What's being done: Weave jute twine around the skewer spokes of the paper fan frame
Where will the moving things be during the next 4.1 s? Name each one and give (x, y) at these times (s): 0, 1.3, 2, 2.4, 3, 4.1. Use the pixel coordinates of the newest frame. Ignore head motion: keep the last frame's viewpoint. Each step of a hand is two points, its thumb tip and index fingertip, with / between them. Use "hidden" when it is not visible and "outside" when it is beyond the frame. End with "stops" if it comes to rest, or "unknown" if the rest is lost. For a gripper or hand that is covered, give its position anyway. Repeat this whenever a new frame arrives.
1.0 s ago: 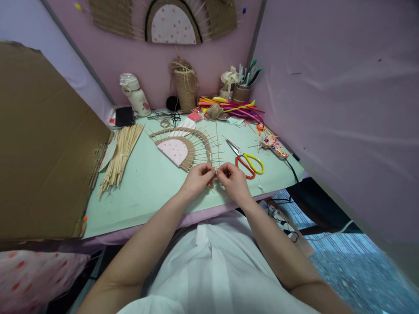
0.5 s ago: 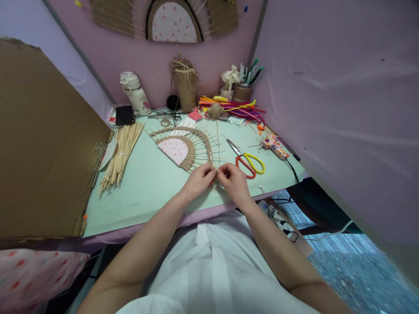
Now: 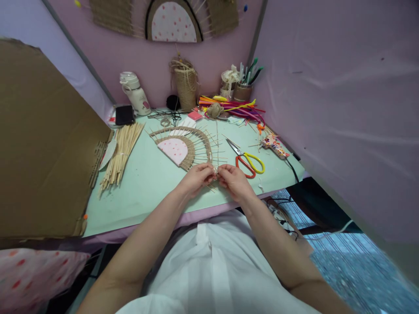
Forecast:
left hand: (215, 173)/(215, 175) (213, 166)/(212, 169) (204, 163)/(207, 167) (206, 166)/(213, 155) (211, 167)/(212, 170) (209, 164)/(205, 173)
right hand: (217, 170)/(219, 172) (215, 170)/(216, 173) (220, 173)/(221, 176) (221, 170)/(220, 174) (218, 166)/(220, 172) (209, 172)/(209, 179)

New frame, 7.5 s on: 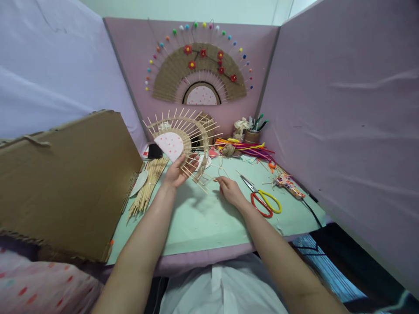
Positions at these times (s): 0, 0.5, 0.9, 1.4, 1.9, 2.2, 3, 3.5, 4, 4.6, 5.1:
paper fan frame with skewer spokes: (183, 145) (170, 147) (179, 146) (180, 152) (187, 157) (188, 156) (171, 150) (172, 152) (179, 157) (192, 169) (191, 170)
jute twine strand: (219, 174) (211, 176) (219, 174) (218, 176) (223, 177) (223, 178) (217, 184) (218, 185) (219, 184) (227, 180) (227, 180)
left hand: (185, 156)/(193, 155) (182, 158)/(186, 157) (188, 159)/(192, 156) (193, 162)/(200, 161) (209, 180)/(216, 167) (205, 177)/(216, 169) (198, 172)/(206, 161) (201, 173)/(206, 163) (208, 171)/(213, 162) (214, 182)/(214, 171) (214, 179)/(215, 171)
right hand: (218, 180)/(213, 183) (222, 188)/(215, 175) (219, 178)/(215, 176) (219, 182)/(219, 181) (217, 184)/(216, 187) (215, 186)/(214, 187) (219, 189)/(217, 190) (221, 189)/(219, 190) (219, 189)/(216, 189) (227, 183)/(225, 185) (228, 183)/(227, 185)

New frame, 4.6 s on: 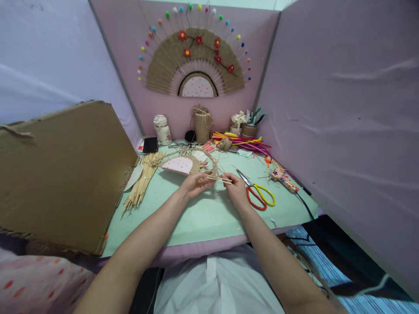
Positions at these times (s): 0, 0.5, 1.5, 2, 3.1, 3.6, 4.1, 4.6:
paper fan frame with skewer spokes: (187, 163) (186, 164) (199, 164) (196, 165) (197, 172) (193, 175) (190, 176) (189, 166)
left hand: (209, 176)/(209, 165) (210, 173)/(210, 165) (217, 182)/(221, 171) (214, 182)/(217, 172) (212, 190)/(216, 182) (207, 182)/(213, 184) (206, 191)/(204, 176) (202, 196)/(199, 173)
right hand: (223, 177)/(220, 179) (223, 177)/(222, 179) (228, 179)/(227, 182) (233, 176)/(233, 179) (227, 177)/(228, 179) (219, 179)/(218, 181) (220, 179)/(220, 182) (226, 177)/(227, 180)

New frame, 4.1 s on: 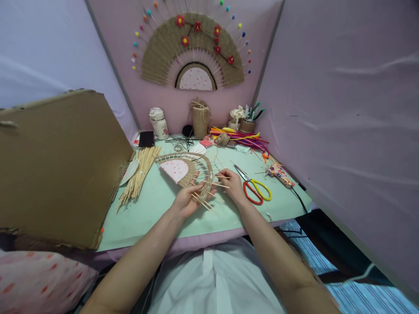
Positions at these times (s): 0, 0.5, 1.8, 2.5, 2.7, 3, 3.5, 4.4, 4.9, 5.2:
paper fan frame with skewer spokes: (187, 171) (185, 161) (177, 174) (166, 180) (165, 181) (167, 182) (191, 186) (191, 186) (177, 149) (174, 153)
jute twine strand: (217, 172) (222, 173) (215, 175) (214, 177) (214, 177) (214, 178) (221, 170) (214, 164) (209, 145) (207, 159)
left hand: (202, 186)/(201, 171) (199, 191)/(196, 168) (181, 208)/(185, 179) (168, 218)/(175, 188) (166, 221)/(173, 190) (164, 224)/(173, 191) (193, 228)/(203, 195) (177, 196)/(192, 191) (158, 158)/(170, 157) (157, 160)/(165, 157)
right hand: (216, 174)/(217, 178) (223, 172)/(224, 175) (213, 176)/(216, 179) (216, 177)/(215, 178) (217, 177)/(215, 180) (216, 178)/(215, 181) (221, 173)/(219, 174) (217, 171)/(218, 173) (206, 149)/(205, 153) (203, 159)/(211, 166)

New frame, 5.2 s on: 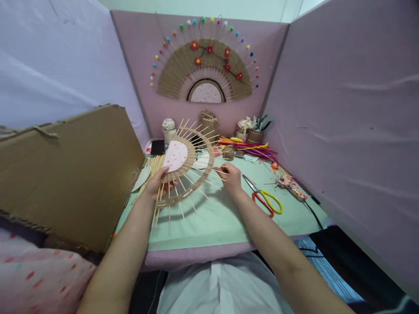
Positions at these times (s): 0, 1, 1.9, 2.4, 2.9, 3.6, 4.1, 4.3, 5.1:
paper fan frame with skewer spokes: (187, 161) hidden (193, 167) (187, 167) (190, 169) (204, 183) (196, 201) (196, 206) (197, 208)
jute twine strand: (218, 168) (218, 171) (224, 166) (223, 166) (229, 163) (232, 164) (225, 167) (222, 169) (219, 170)
right hand: (214, 168)/(221, 175) (218, 169)/(228, 174) (223, 165)/(229, 173) (224, 164)/(231, 173) (231, 162)/(235, 170) (229, 163)/(229, 165) (217, 173)/(223, 174) (215, 175)/(220, 175) (217, 174)/(218, 176)

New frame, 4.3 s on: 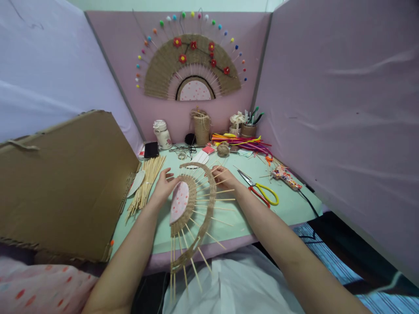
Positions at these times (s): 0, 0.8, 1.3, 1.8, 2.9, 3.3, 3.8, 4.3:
paper fan frame with skewer spokes: (191, 206) (193, 208) (193, 215) (195, 217) (198, 224) (199, 223) (201, 222) (204, 216)
left hand: (180, 177)/(172, 168) (203, 175)/(203, 165) (205, 181)/(206, 172) (207, 183)/(209, 173) (210, 183)/(216, 179) (213, 184)/(218, 179) (212, 183)/(217, 177) (190, 171)/(186, 168)
right hand: (208, 173)/(213, 173) (210, 172)/(212, 174) (217, 164)/(220, 167) (220, 162)/(222, 167) (219, 162)/(221, 167) (219, 158)/(220, 164) unknown

